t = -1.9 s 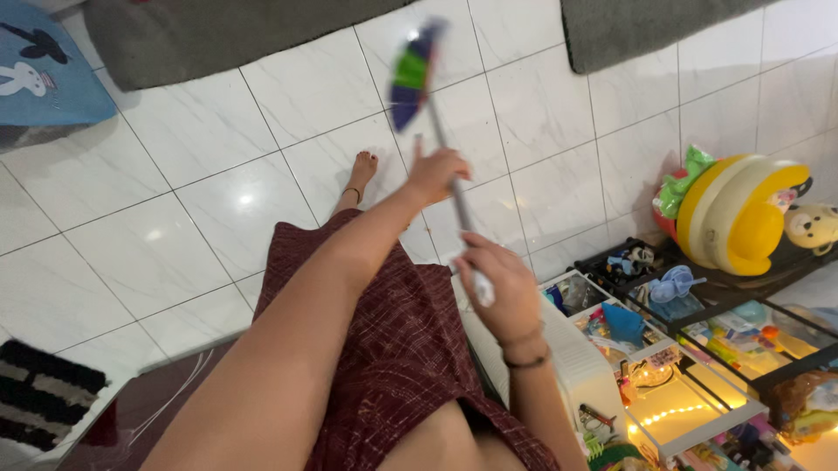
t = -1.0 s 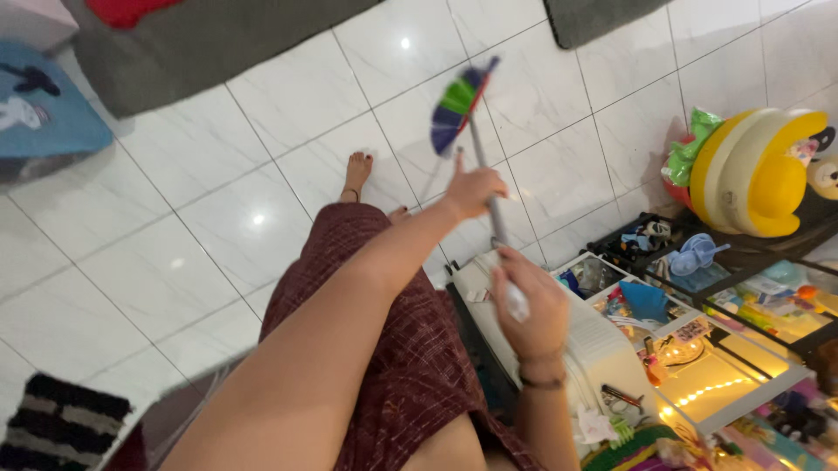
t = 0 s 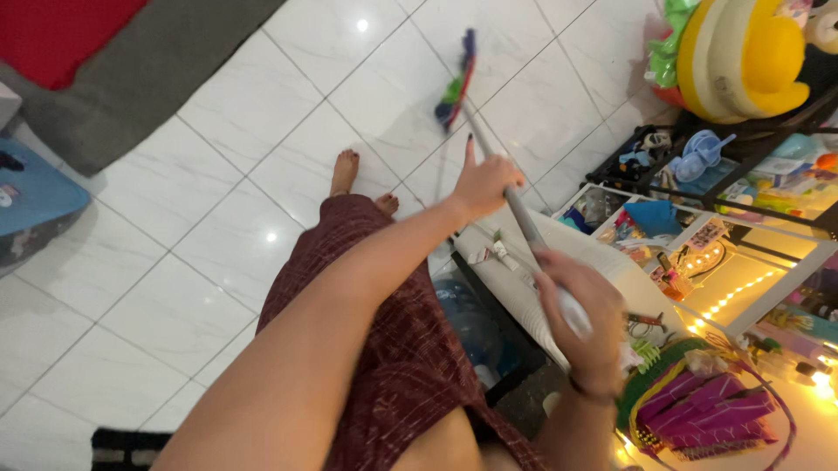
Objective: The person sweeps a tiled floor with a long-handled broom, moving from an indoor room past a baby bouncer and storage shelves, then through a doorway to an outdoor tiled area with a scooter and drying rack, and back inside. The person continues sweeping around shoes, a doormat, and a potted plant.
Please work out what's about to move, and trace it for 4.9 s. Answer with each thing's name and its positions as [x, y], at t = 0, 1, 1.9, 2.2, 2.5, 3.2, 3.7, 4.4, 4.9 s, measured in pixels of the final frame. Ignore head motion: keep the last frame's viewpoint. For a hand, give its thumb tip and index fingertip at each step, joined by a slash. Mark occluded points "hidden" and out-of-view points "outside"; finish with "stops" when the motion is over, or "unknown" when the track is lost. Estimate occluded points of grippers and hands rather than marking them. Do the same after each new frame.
long-handled broom with purple and green bristles: [487, 154] [482, 158] [395, 131] [414, 123] [283, 94] outside outside outside outside
left hand: [510, 188]/[518, 188] [505, 211]/[516, 204] [431, 159]/[444, 150] [472, 158]/[477, 152] [334, 131]/[350, 123] outside outside outside outside
right hand: [538, 275]/[539, 270] [562, 314]/[564, 316] [427, 218]/[430, 214] [505, 268]/[516, 268] [359, 178]/[368, 173] outside outside outside outside

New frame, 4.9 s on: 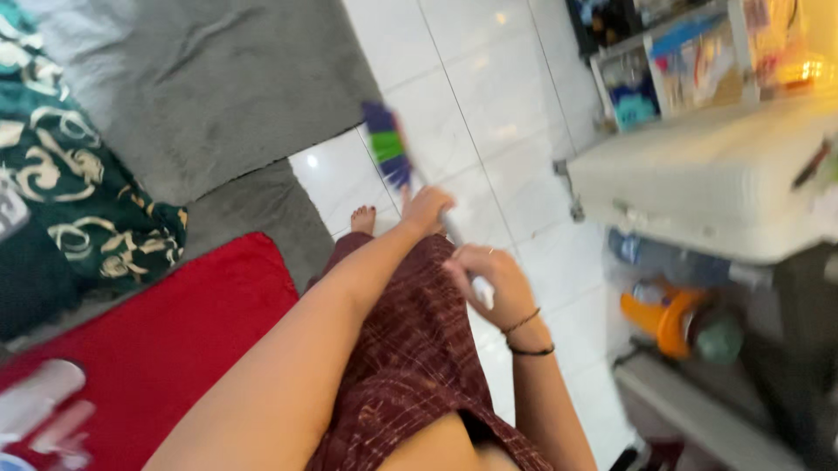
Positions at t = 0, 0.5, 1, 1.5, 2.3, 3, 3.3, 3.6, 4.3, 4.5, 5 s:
long-handled broom with purple and green bristles: [426, 190] [435, 234] [443, 378] [409, 346] [383, 330] [410, 388] outside outside [400, 418] [422, 398] [409, 392]
left hand: [443, 214]/[452, 207] [428, 254]/[449, 238] [439, 387]/[454, 392] [383, 327]/[389, 341] [349, 319]/[349, 323] [374, 374]/[375, 380] outside [364, 464]/[366, 459] [369, 400]/[367, 401] [381, 396]/[380, 396] [371, 375]/[372, 380]
right hand: [448, 268]/[455, 275] [455, 329]/[453, 326] outside [350, 377]/[353, 397] [306, 386]/[305, 403] [345, 464]/outside outside outside outside outside [354, 462]/[366, 458]

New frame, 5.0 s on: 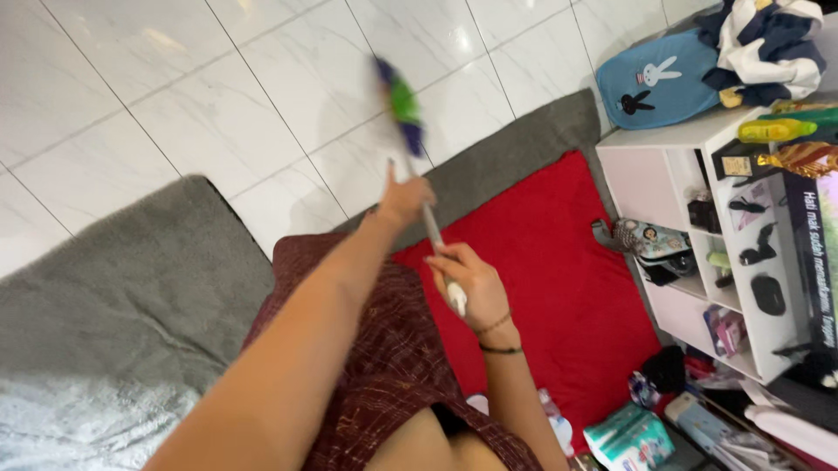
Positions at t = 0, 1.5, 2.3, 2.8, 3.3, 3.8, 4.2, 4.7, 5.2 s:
long-handled broom with purple and green bristles: [416, 181] [254, 134] [54, 55] outside outside outside outside outside outside
left hand: [423, 209]/[429, 208] [315, 171]/[317, 165] [179, 97]/[185, 100] [326, 45]/[329, 47] outside [170, 23]/[177, 21] outside outside outside
right hand: [439, 269]/[435, 257] [260, 195]/[269, 197] [68, 93]/[71, 95] [179, 32]/[194, 33] outside outside outside outside outside

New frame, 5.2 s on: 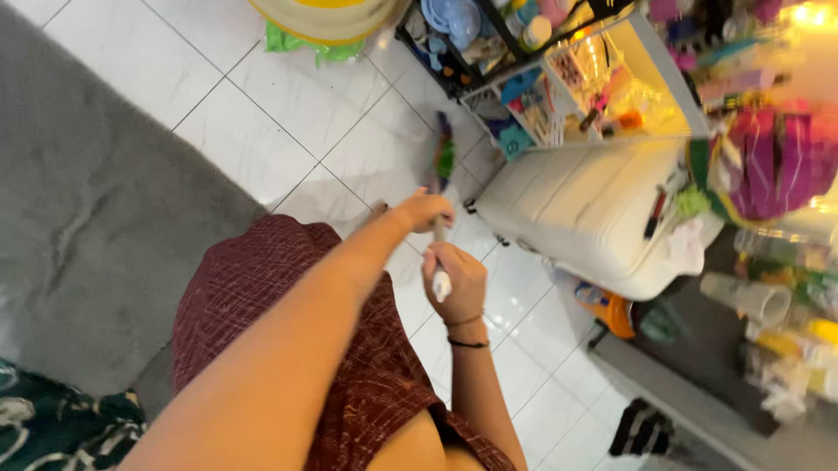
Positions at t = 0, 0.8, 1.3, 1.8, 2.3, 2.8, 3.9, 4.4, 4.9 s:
long-handled broom with purple and green bristles: [439, 203] [415, 65] [422, 33] [374, 30] [269, 67] [171, 39] outside outside [274, 114]
left hand: [449, 227]/[449, 225] [433, 95]/[434, 97] [445, 77]/[453, 77] [412, 55]/[415, 52] [328, 114]/[331, 116] [252, 93]/[256, 98] outside outside [310, 82]/[302, 75]
right hand: [428, 253]/[430, 255] [412, 115]/[413, 114] [471, 67]/[464, 76] outside/[432, 18] [376, 128]/[370, 141] [249, 111]/[244, 115] outside outside [315, 41]/[309, 31]

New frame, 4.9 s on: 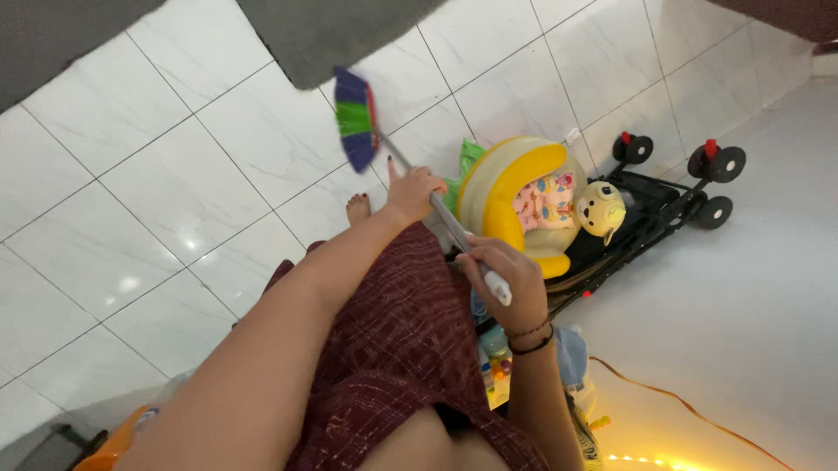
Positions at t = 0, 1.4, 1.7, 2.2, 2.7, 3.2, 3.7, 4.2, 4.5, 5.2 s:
long-handled broom with purple and green bristles: [412, 173] [586, 5] outside outside outside outside outside outside outside outside
brown wooden door: [792, 16] [792, 16] [792, 16] [792, 16] [792, 16] [792, 16] [792, 16] outside outside outside
left hand: [433, 197]/[439, 193] [558, 56]/[561, 58] outside/[636, 2] outside outside outside outside outside outside outside
right hand: [462, 254]/[471, 252] [617, 49]/[622, 48] outside outside outside outside outside outside outside outside

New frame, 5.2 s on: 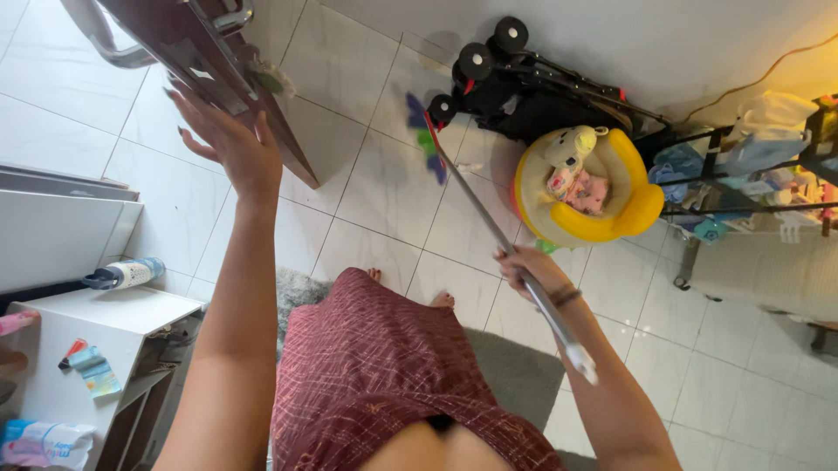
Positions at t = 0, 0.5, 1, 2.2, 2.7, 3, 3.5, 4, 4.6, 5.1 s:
long-handled broom with purple and green bristles: [491, 225] [408, 142] [346, 76] [452, 204] [521, 251] [499, 265] [489, 281] [559, 284] [507, 268] [424, 244]
brown wooden door: [209, 65] [150, 20] [120, 17] [277, 47] [375, 74] [400, 78] [391, 64] [391, 64] hidden hidden
small crumpled white paper scrap: [474, 167] [474, 167] [474, 167] [474, 167] [474, 167] [472, 174] [463, 198] [512, 201] [397, 163] hidden
left hand: [262, 122]/[185, 101] [266, 122]/[197, 97] [255, 117]/[186, 93] [313, 84]/[267, 58] [380, 42]/[341, 21] [409, 19]/[384, 0] [457, 240]/[453, 202] [541, 296]/[543, 293] [503, 288]/[502, 281] [438, 260]/[437, 252]
right hand: [501, 259]/[498, 258] [420, 173]/[428, 176] [363, 111]/[364, 110] [472, 250]/[467, 241] [518, 312]/[522, 297] [497, 317]/[494, 311] [490, 317]/[483, 312] [608, 387]/[574, 365] [598, 393]/[613, 413] [510, 325]/[512, 339]

